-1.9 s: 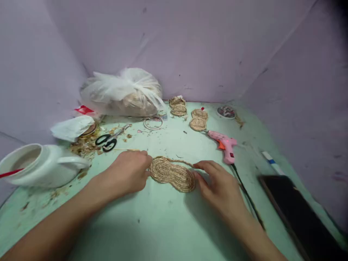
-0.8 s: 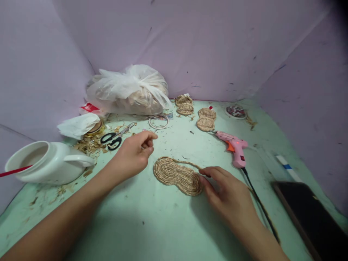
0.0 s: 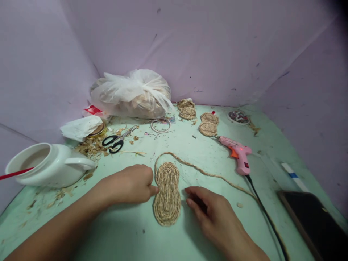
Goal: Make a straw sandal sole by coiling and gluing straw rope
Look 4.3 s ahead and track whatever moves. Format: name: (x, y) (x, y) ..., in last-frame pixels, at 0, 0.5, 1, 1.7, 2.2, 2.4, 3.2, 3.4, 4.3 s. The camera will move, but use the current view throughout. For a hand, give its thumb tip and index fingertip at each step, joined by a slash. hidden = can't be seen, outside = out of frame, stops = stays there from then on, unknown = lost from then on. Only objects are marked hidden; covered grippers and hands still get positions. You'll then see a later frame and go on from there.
coiled straw sole with trailing rope: (167, 194) (167, 194) (167, 194) (169, 181) (168, 182) (174, 185) (177, 188) (178, 195) (168, 194)
left hand: (159, 189)/(142, 197) (147, 201)/(138, 206) (158, 192)/(143, 201) (158, 190)/(162, 170) (167, 187)/(165, 164) (173, 191)/(171, 165) (174, 198)/(180, 173) (172, 208)/(179, 171) (165, 203)/(169, 191)
right hand: (192, 201)/(184, 194) (200, 197)/(189, 187) (199, 185)/(192, 180) (188, 225)/(176, 198) (201, 185)/(196, 180) (190, 192)/(188, 178) (198, 183)/(189, 179) (205, 178)/(201, 167) (176, 206)/(170, 205)

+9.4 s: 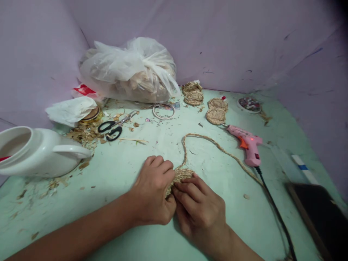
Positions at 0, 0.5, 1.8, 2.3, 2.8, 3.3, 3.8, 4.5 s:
coiled straw sole with trailing rope: (172, 183) (173, 184) (174, 185) (178, 184) (185, 184) (185, 184) (179, 189) (178, 187)
left hand: (168, 198)/(170, 194) (168, 197)/(171, 193) (152, 158)/(151, 146) (173, 189)/(167, 197) (169, 175)/(159, 190) (169, 173)/(170, 173) (170, 167)/(170, 164) (179, 178)/(177, 163)
right hand: (181, 201)/(171, 196) (180, 200)/(171, 193) (220, 173)/(217, 165) (216, 184)/(208, 161) (228, 175)/(228, 161) (211, 178)/(210, 164) (204, 180)/(205, 166) (201, 186)/(200, 165)

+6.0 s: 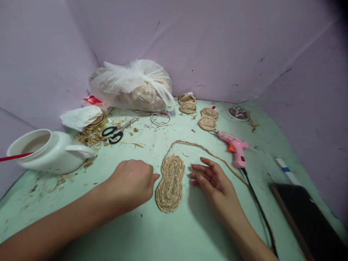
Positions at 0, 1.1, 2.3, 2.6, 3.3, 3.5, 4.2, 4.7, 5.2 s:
coiled straw sole with trailing rope: (171, 183) (201, 166) (183, 173) (184, 174) (182, 175) (174, 191) (169, 194) (175, 189) (177, 177)
left hand: (157, 176)/(145, 187) (176, 176)/(173, 174) (178, 173)/(171, 177) (178, 173)/(171, 178) (180, 178)/(173, 180) (172, 187)/(163, 194) (170, 214)/(160, 211) (164, 193)/(162, 187) (175, 178)/(163, 184)
right hand: (198, 173)/(201, 162) (210, 179)/(212, 159) (195, 187)/(196, 168) (194, 185)/(195, 169) (193, 188)/(192, 170) (199, 176)/(199, 168) (188, 184)/(180, 174) (188, 179)/(193, 173) (235, 158)/(236, 158)

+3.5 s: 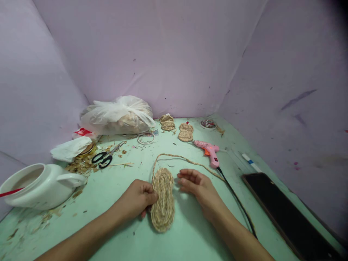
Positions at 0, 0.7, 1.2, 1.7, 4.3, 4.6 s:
coiled straw sole with trailing rope: (163, 199) (159, 204) (162, 197) (162, 185) (165, 182) (165, 182)
pink hot glue gun: (210, 150) (210, 150) (210, 150) (210, 150) hidden (208, 167)
left hand: (160, 195)/(152, 204) (161, 224)/(152, 225) (153, 203)/(152, 199) (160, 185)/(151, 194) (155, 182)/(160, 187) (155, 182)/(160, 187)
right hand: (179, 179)/(181, 174) (173, 190)/(166, 183) (171, 184)/(176, 179) (204, 158)/(208, 159) unknown

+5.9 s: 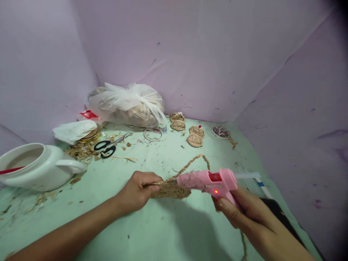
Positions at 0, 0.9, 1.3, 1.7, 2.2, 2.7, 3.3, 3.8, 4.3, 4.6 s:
pink hot glue gun: (212, 183) (222, 185) (229, 187) (232, 190) (236, 193) (236, 196) (239, 199) stops
right hand: (215, 198)/(215, 206) (227, 202)/(228, 215) (233, 203)/(235, 216) (236, 207)/(238, 220) (240, 210)/(243, 225) (241, 212)/(238, 221) (245, 216)/(241, 224) (246, 217)/(238, 223) stops

